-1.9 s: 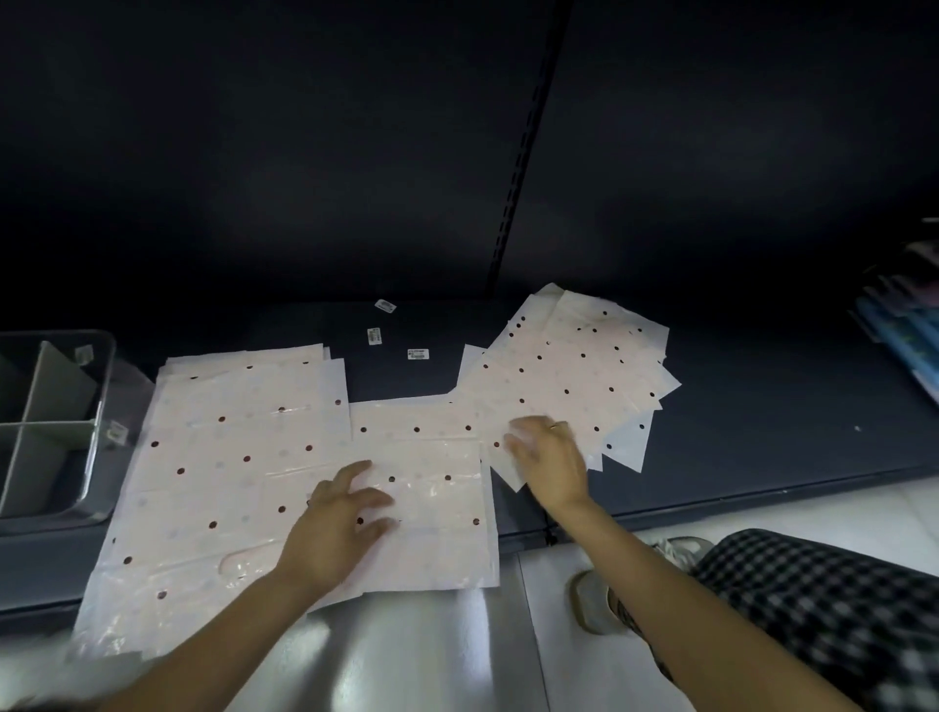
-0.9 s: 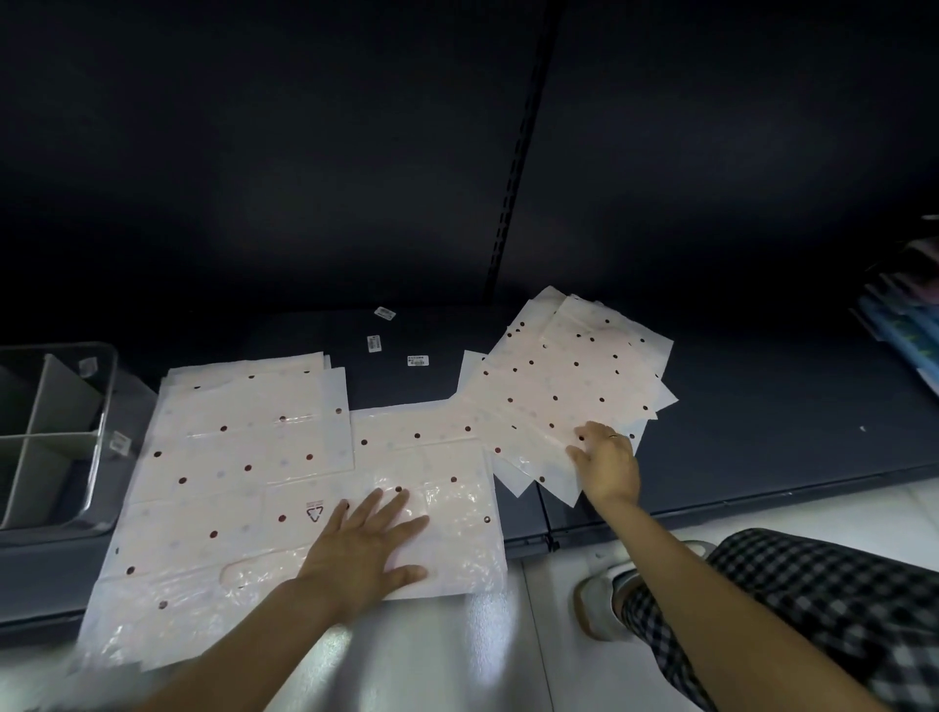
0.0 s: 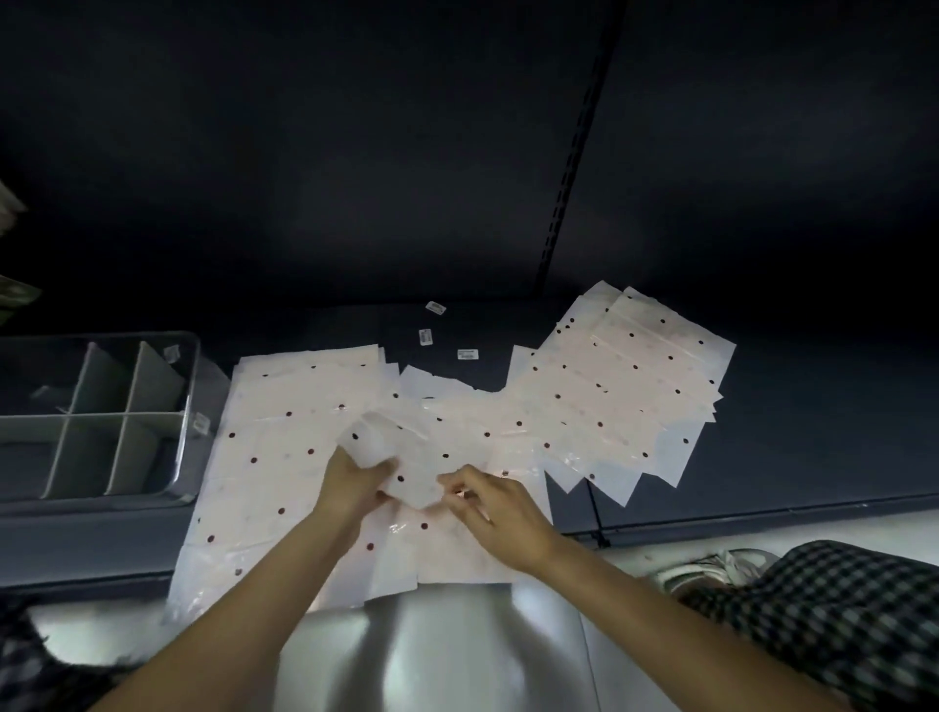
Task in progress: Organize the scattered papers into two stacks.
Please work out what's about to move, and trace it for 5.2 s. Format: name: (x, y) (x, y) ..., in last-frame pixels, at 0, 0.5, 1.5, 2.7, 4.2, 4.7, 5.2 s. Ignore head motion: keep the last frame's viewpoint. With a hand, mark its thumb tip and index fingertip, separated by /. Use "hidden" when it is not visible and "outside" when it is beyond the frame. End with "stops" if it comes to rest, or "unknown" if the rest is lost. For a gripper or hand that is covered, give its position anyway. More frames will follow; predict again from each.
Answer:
small pink polka-dot bag: (433, 437) (437, 490) (476, 489) (476, 489) (476, 489) hidden hidden
large pink polka-dot bag: (624, 389) (624, 389) (641, 384) (298, 476) stops
small pink polka-dot bag: hidden hidden hidden (609, 391) (593, 408) (486, 459) (466, 485)
left hand: (398, 453)/(394, 436) (399, 427)/(410, 414) (475, 521)/(479, 479) (228, 477)/(242, 465) (461, 542)/(462, 491) (427, 456)/(403, 415) (476, 558)/(468, 482)
right hand: (444, 494)/(443, 485) (450, 429)/(480, 453) (630, 404)/(622, 418) (585, 412)/(602, 394) (626, 423)/(619, 430) (481, 499)/(487, 509) (573, 411)/(598, 383)

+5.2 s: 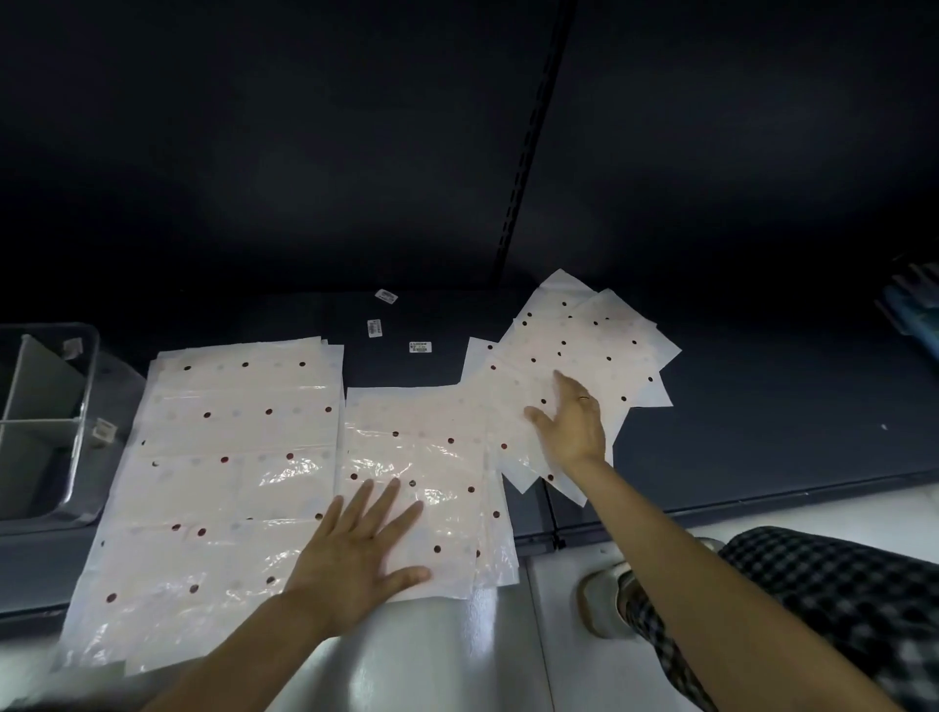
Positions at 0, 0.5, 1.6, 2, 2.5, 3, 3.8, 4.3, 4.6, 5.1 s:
small pink polka-dot bag: (584, 374) (561, 379) (425, 487) (425, 487) hidden hidden hidden hidden hidden hidden
small pink polka-dot bag with recycling mark: hidden (612, 347) (583, 376) (569, 389) (426, 489) (432, 494) stops
large pink polka-dot bag with recycling mark: hidden hidden hidden hidden (566, 384) (563, 392) (359, 510) (289, 483) (289, 483) hidden
large pink polka-dot bag: hidden hidden hidden hidden hidden hidden (568, 396) (571, 384) (559, 379) (394, 466)
left hand: (424, 572)/(418, 487) (426, 538)/(417, 471) (424, 562)/(421, 488) (420, 519)/(417, 473) (408, 530)/(398, 474) (406, 533)/(407, 495) (261, 510)/(278, 494) (191, 504)/(195, 479) (294, 483)/(306, 454) (304, 426)/(319, 444)
right hand: (531, 407)/(557, 378) (536, 386)/(526, 395) (581, 405)/(574, 408) (551, 385)/(554, 391) (439, 470)/(444, 469) (567, 405)/(560, 421) (420, 491)/(412, 460) (567, 424)/(565, 432) (558, 379)/(549, 396) (373, 518)/(357, 499)

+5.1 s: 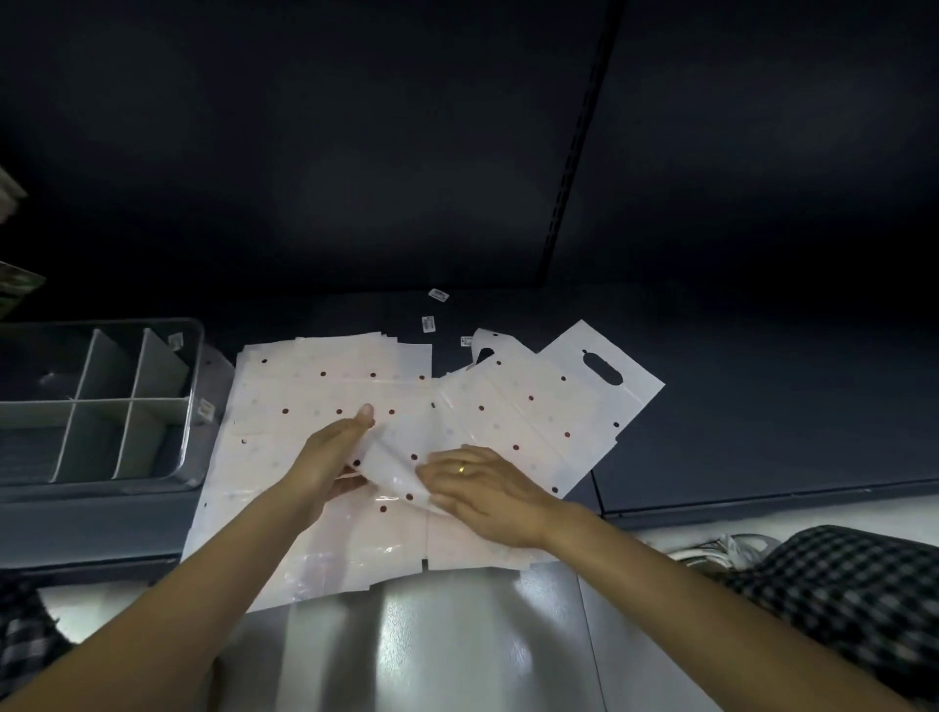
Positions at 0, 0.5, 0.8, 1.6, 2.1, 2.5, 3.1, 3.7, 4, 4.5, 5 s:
large pink polka-dot bag: (455, 440) (382, 447) (321, 467) (305, 463) stops
small pink polka-dot bag with handle slot: (502, 367) (502, 367) (498, 403) (464, 408) (453, 417) (481, 449) (483, 464) hidden hidden hidden hidden
small pink polka-dot bag with handle slot: (587, 389) (587, 389) (587, 389) (587, 389) (587, 389) (587, 389) (586, 388) (499, 473) (495, 477) (498, 464) (548, 433)
left hand: (373, 405)/(384, 424) (293, 442)/(319, 420) (235, 472)/(247, 453) (357, 363)/(369, 354) (378, 408)/(402, 412) (466, 523)/(470, 511) (402, 524)/(409, 486) (397, 520)/(399, 476) (376, 531)/(381, 489) (330, 599)/(325, 509) (301, 589)/(319, 540)
right hand: (434, 489)/(419, 474) (463, 448)/(453, 424) (499, 452)/(504, 425) (492, 392)/(489, 389) (512, 357)/(491, 362) (562, 399)/(552, 389) (620, 430)/(623, 437) (493, 419)/(496, 433) (557, 460)/(580, 465) (514, 508)/(564, 506) (577, 471)/(623, 462)

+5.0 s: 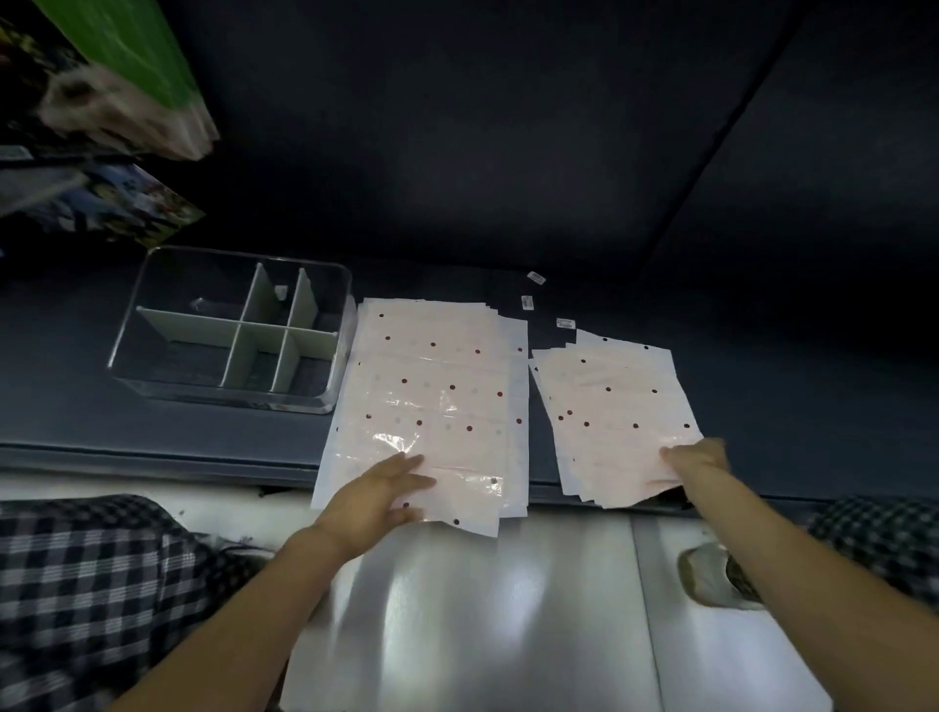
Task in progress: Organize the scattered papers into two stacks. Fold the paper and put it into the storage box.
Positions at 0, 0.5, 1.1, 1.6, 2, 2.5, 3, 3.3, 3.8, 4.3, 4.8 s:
large pink polka-dot bag: (423, 411) (420, 418) (440, 422) (433, 445) (433, 453) (436, 455) (433, 441) (440, 420) (447, 423) (435, 425) (438, 425)
left hand: (423, 509)/(436, 472) (435, 461)/(435, 483) (389, 405)/(400, 388) (420, 504)/(435, 461) (393, 520)/(409, 469) (390, 485)/(390, 459) (401, 485)/(406, 432) (386, 420)/(387, 395) (430, 463)/(432, 410) (429, 475)/(434, 439) (423, 477)/(434, 436)
right hand: (658, 452)/(701, 451) (451, 516)/(448, 473) (458, 392)/(478, 395) (446, 407)/(447, 389) (480, 532)/(479, 473) (481, 487)/(480, 458) (484, 453)/(473, 445) (484, 395)/(487, 403) (484, 389)/(486, 400) (422, 433)/(411, 399) (513, 446)/(495, 424)

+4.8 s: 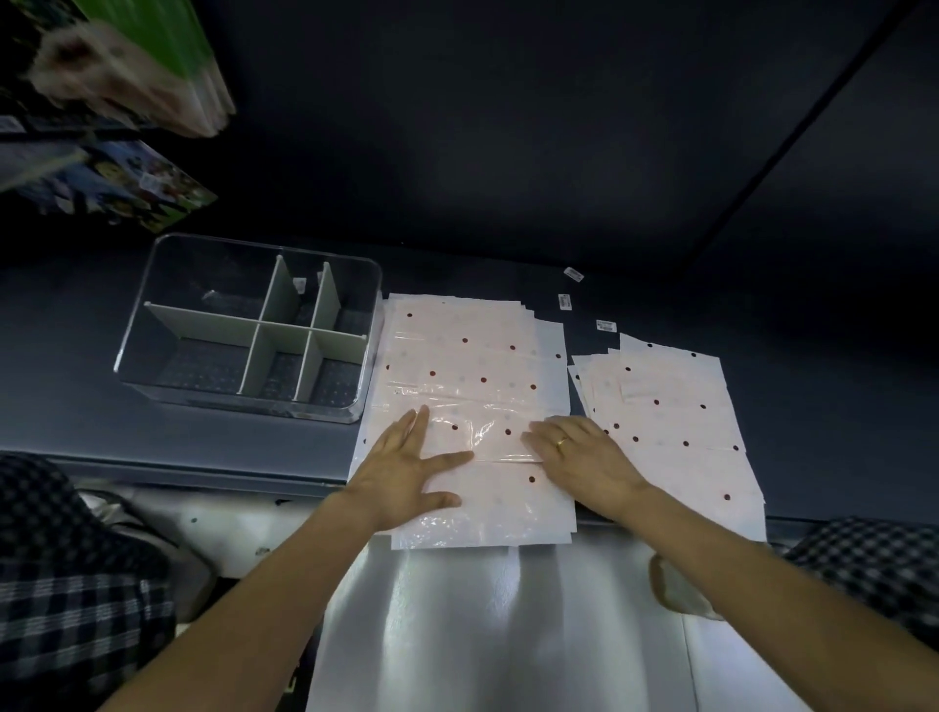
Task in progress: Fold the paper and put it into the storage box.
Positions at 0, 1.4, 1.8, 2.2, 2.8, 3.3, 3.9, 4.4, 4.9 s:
large pink polka-dot bag: (469, 435) (444, 439) (436, 441) (439, 438) (441, 423) (338, 336) (203, 295) (167, 294) (169, 302)
left hand: (459, 496)/(469, 450) (453, 482)/(453, 427) (438, 504)/(455, 451) (413, 500)/(434, 464) (416, 479)/(428, 433) (253, 356)/(258, 343) (235, 403)/(244, 410) (218, 403)/(236, 417) (246, 407)/(237, 421)
right hand: (553, 461)/(535, 437) (469, 430)/(496, 445) (463, 481)/(458, 451) (479, 496)/(479, 472) (489, 456)/(470, 440) (355, 324)/(362, 332) (187, 284)/(199, 289) (117, 276)/(151, 314) (144, 277)/(168, 319)

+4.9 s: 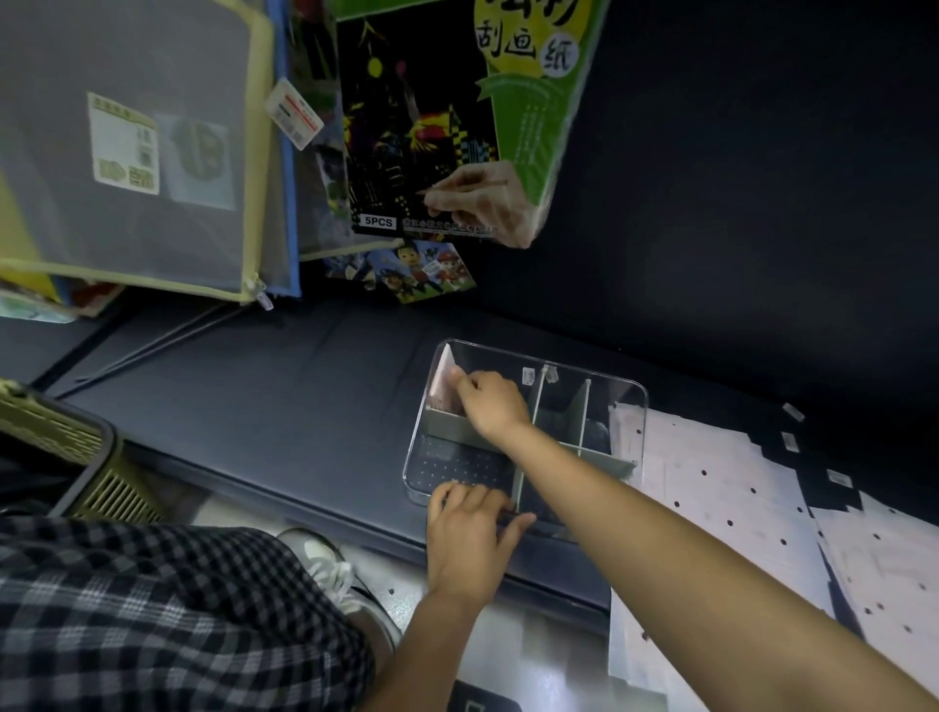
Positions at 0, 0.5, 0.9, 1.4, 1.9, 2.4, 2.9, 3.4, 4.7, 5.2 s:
large pink polka-dot bag with recycling mark: (719, 536) (719, 536) (719, 536) (705, 581) (772, 626) (721, 612) (719, 613) (713, 602) (711, 581) (725, 584)
left hand: (532, 511)/(510, 519) (635, 564)/(616, 552) outside/(684, 636) (709, 654)/(702, 645) (744, 566)/(756, 588) (724, 693)/(739, 632) (694, 688)/(714, 624) (705, 648)/(697, 592) (735, 661)/(747, 597) (747, 700)/(727, 605)
right hand: (453, 365)/(458, 404) (696, 565)/(691, 542) outside/(748, 646) (787, 691)/(771, 672) (838, 625)/(851, 638) (781, 547)/(776, 555) outside/(761, 667) outside/(791, 696) (799, 588)/(795, 581) (734, 600)/(725, 554)

